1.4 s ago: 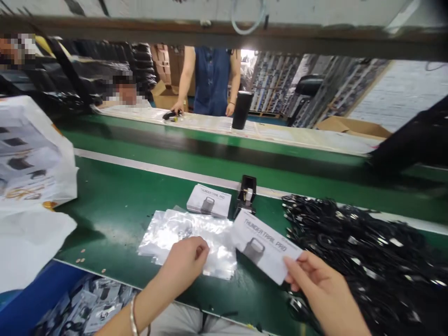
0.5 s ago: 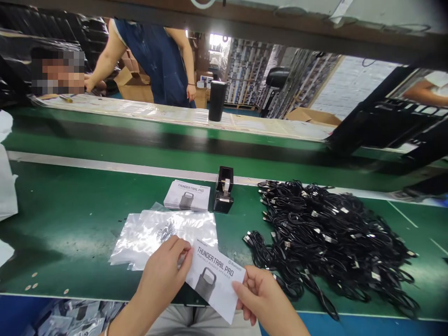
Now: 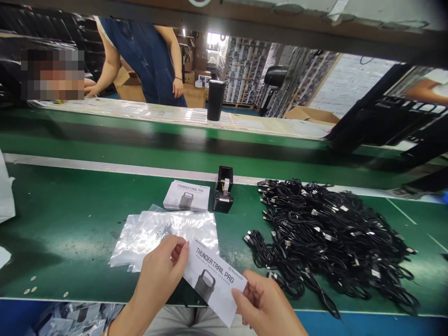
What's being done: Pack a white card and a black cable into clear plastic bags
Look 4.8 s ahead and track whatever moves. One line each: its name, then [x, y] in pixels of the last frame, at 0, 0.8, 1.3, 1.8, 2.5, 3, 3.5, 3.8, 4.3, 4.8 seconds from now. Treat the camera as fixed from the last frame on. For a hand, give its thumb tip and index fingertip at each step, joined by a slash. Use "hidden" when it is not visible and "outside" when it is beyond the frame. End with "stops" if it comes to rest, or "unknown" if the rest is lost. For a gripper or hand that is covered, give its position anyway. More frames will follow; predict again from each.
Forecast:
white printed card: [212, 281] [200, 258] hidden hidden [165, 237] [162, 239] [164, 240] [161, 241] [159, 236] [162, 235]
clear plastic bag: [175, 239] [173, 237] [167, 239] [160, 241] [172, 237] stops
coiled black cable: hidden hidden hidden hidden [260, 244] [200, 250] [192, 253] [186, 260] [204, 244] [193, 245]
right hand: [232, 291]/[241, 302] [213, 257]/[220, 271] unknown

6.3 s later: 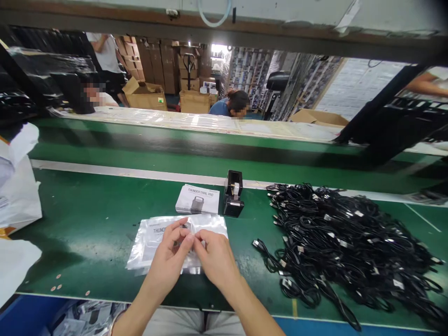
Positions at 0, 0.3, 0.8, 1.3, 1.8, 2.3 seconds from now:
white printed card: [170, 241] [165, 236] [189, 269] [197, 251] [207, 245] [205, 247]
clear plastic bag: [178, 241] [167, 231] [189, 266] [197, 247] [206, 240] [205, 243]
coiled black cable: [189, 237] [167, 237] [185, 269] [191, 259] [206, 249] [204, 254]
left hand: [193, 232]/[194, 240] [158, 203]/[169, 203] [192, 240]/[191, 231] [185, 217]/[189, 226] [196, 225]/[195, 225] [194, 219]/[197, 214]
right hand: [195, 235]/[193, 251] [174, 229]/[177, 232] [195, 260]/[210, 244] [222, 250]/[234, 245] [215, 220]/[214, 224] [230, 229]/[214, 232]

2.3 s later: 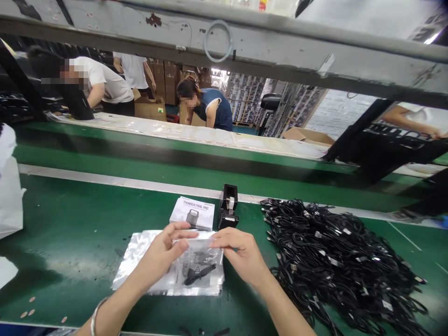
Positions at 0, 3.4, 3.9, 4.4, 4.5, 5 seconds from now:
pile of black cables: [336, 261] [334, 257] [347, 266] [348, 261] [348, 261] [327, 259]
right hand: [224, 246]/[209, 250] [280, 292]/[328, 283] [285, 276]/[326, 266] [231, 245]/[222, 241] [249, 218]/[244, 214] [278, 201]/[281, 205]

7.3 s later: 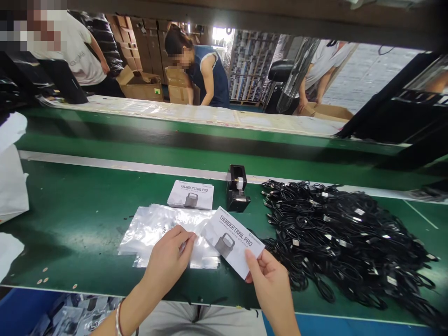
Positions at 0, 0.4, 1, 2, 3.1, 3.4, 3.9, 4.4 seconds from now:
white printed card: [232, 243] [228, 247] [219, 265] [174, 229] [177, 218] [195, 266] [195, 245] [198, 241]
clear plastic bag: [178, 236] [176, 235] [178, 236] [182, 236] [174, 213] [195, 255] [195, 239] [196, 237]
coiled black cable: [260, 243] [260, 243] [260, 243] [245, 236] [170, 232] [189, 267] [190, 244] [193, 243]
left hand: [194, 237]/[197, 243] [195, 239]/[197, 245] [198, 246]/[198, 248] [198, 243]/[196, 248] [142, 208]/[162, 185] [177, 245]/[201, 209] [184, 215]/[192, 215] [170, 201]/[181, 194]
right hand: [245, 249]/[240, 247] [241, 255]/[237, 253] [236, 266]/[235, 283] [249, 239]/[244, 241] [150, 214]/[166, 211] [197, 253]/[204, 246] [215, 222]/[214, 210] [220, 218]/[206, 219]

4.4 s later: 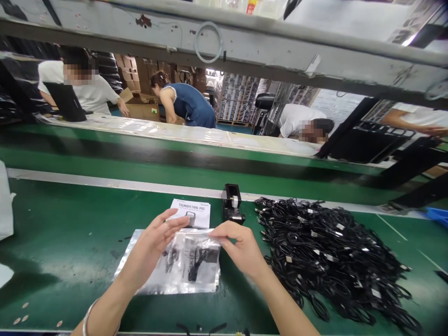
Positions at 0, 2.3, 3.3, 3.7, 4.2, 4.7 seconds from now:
white printed card: [190, 213] [187, 214] [185, 214] [184, 213] [227, 244] [237, 257]
clear plastic bag: [161, 262] [161, 262] [161, 262] [161, 262] [177, 262] [178, 258]
right hand: [220, 237]/[207, 238] [190, 222]/[195, 224] [188, 226]/[189, 219] [192, 222]/[192, 223] [242, 254]/[238, 253] [253, 265]/[251, 268]

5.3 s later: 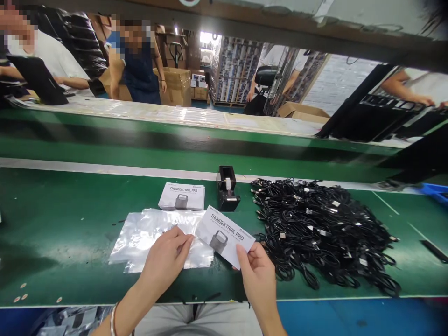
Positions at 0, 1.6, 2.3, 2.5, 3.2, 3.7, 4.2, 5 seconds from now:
white printed card: [225, 237] [176, 232] [174, 230] [174, 231] [158, 234] [180, 263] [192, 245] [199, 248]
clear plastic bag: [171, 238] [171, 236] [174, 236] [175, 236] [169, 235] [189, 249] [193, 238] [200, 244]
coiled black cable: hidden hidden [230, 234] [227, 231] [184, 233] [172, 255] [178, 244] [189, 249]
left hand: [191, 239]/[194, 248] [200, 244]/[196, 248] [196, 241]/[195, 248] [194, 242]/[193, 249] [181, 233]/[181, 241] [173, 233]/[191, 218] [185, 224]/[186, 228] [174, 217]/[182, 208]
right hand: [239, 247]/[238, 250] [274, 229]/[263, 222] [235, 235]/[232, 226] [233, 239]/[228, 236] [187, 241]/[184, 230] [178, 251]/[184, 245] [209, 238]/[211, 200] [223, 225]/[213, 225]

